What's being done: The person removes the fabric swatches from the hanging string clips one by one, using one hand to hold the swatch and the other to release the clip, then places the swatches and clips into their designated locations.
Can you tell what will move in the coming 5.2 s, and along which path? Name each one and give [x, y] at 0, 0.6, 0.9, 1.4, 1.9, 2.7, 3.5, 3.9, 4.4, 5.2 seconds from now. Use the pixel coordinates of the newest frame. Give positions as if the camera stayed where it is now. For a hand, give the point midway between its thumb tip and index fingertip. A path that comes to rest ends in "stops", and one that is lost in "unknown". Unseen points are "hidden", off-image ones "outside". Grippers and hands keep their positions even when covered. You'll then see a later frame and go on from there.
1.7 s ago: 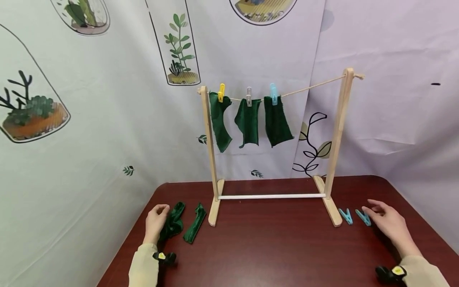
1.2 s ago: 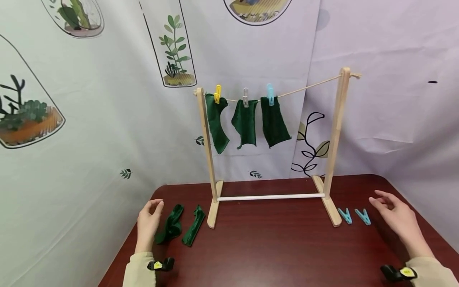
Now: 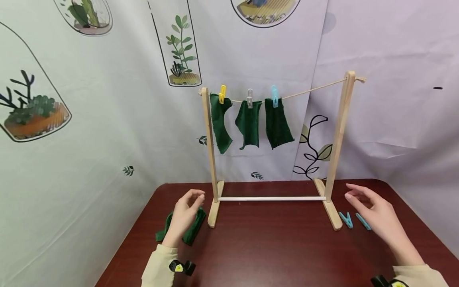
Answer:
left hand: [200, 196] [222, 183] [227, 171] [232, 159] [249, 146] [261, 137] [266, 140] [267, 135] [272, 132] [271, 125]
right hand: [347, 192] [334, 178] [329, 164] [321, 153] [312, 131] [305, 105] [296, 77] [291, 74] [284, 81] [272, 91]

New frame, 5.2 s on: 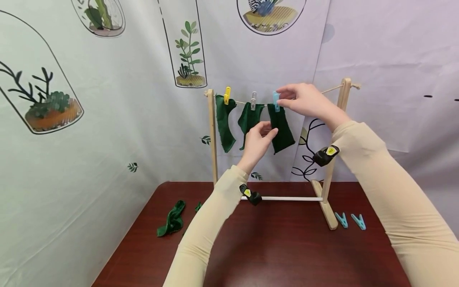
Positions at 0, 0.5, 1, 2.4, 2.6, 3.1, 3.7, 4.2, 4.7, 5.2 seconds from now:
dark green fabric swatch: [281, 129] [281, 128] [278, 129] [274, 134] [274, 134] [275, 132] [268, 137] [271, 140] [270, 143] [268, 144]
light blue clothespin: [276, 101] [276, 100] [277, 102] [277, 109] [276, 109] [278, 106] [282, 102] [288, 102] [297, 98] [299, 94]
left hand: [273, 126] [273, 123] [270, 120] [266, 120] [265, 121] [268, 123] [266, 125] [266, 127] [265, 129] [262, 132]
right hand: [274, 94] [272, 93] [272, 94] [271, 101] [271, 102] [273, 98] [276, 95] [283, 95] [293, 89] [296, 86]

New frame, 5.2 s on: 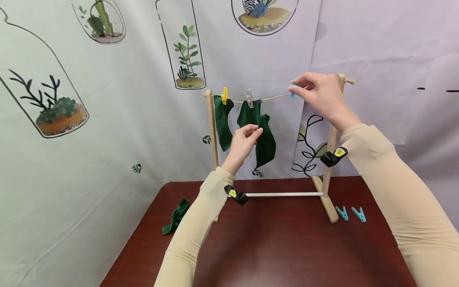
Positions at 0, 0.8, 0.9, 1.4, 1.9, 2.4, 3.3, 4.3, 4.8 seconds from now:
dark green fabric swatch: [265, 141] [261, 147] [261, 148] [249, 152] [225, 157] [198, 161] [161, 170] [152, 181] [148, 192]
light blue clothespin: [293, 92] [296, 91] [297, 93] [304, 99] [317, 107] [333, 114] [354, 124] [356, 145] [357, 162]
left hand: [260, 129] [255, 133] [254, 134] [242, 137] [217, 140] [186, 146] [148, 153] [143, 165] [140, 176]
right hand: [290, 84] [293, 86] [294, 88] [302, 93] [317, 100] [335, 108] [357, 116] [358, 140] [359, 158]

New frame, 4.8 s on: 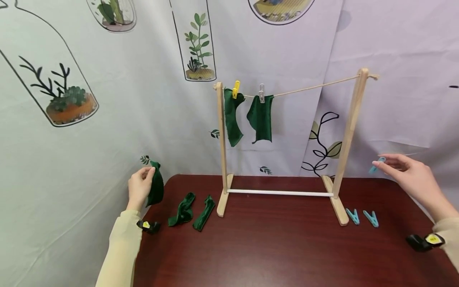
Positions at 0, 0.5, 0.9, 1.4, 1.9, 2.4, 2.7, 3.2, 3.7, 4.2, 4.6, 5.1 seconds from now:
dark green fabric swatch: [156, 185] [156, 194] [158, 202] [158, 207] [161, 210] [164, 214] [166, 214] [169, 216] [170, 218] [166, 219] stops
light blue clothespin: [377, 166] [378, 184] [381, 194] [385, 207] [382, 217] [380, 222] [381, 224] stops
left hand: [148, 168] [150, 179] [150, 187] [149, 192] [155, 196] [159, 200] [163, 202] [167, 206] [169, 210] [165, 212] stops
right hand: [378, 162] [378, 179] [382, 190] [387, 200] [382, 210] [378, 214] [377, 215] [377, 217] [376, 217] [377, 216] [378, 216] [380, 215]

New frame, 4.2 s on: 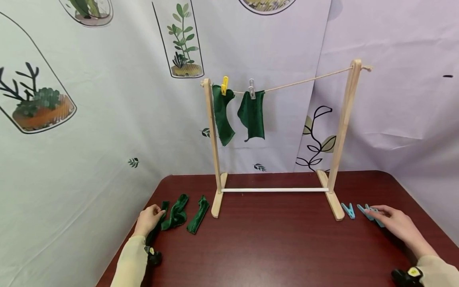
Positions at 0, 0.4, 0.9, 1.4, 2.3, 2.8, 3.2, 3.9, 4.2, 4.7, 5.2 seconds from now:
left hand: [157, 216] [155, 215] [154, 215] [154, 215] [154, 215] [154, 215] [153, 214] [155, 209] [163, 208] [172, 204] [177, 202]
right hand: [373, 211] [373, 210] [376, 209] [378, 207] [377, 207] [377, 208] [377, 207] [379, 206] [380, 203] [372, 199] [367, 197]

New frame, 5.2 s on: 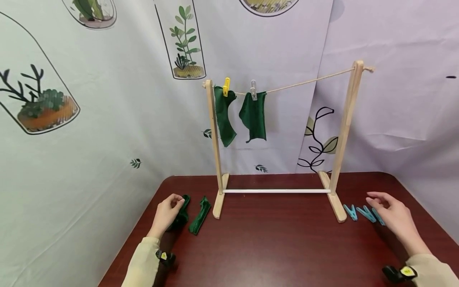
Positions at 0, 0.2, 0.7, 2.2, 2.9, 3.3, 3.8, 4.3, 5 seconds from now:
left hand: [179, 202] [180, 202] [184, 201] [209, 175] [227, 144] [233, 127] [239, 116] [243, 112] [247, 116]
right hand: [369, 198] [368, 198] [360, 196] [326, 162] [307, 118] [289, 99] [279, 92] [265, 82] [258, 86]

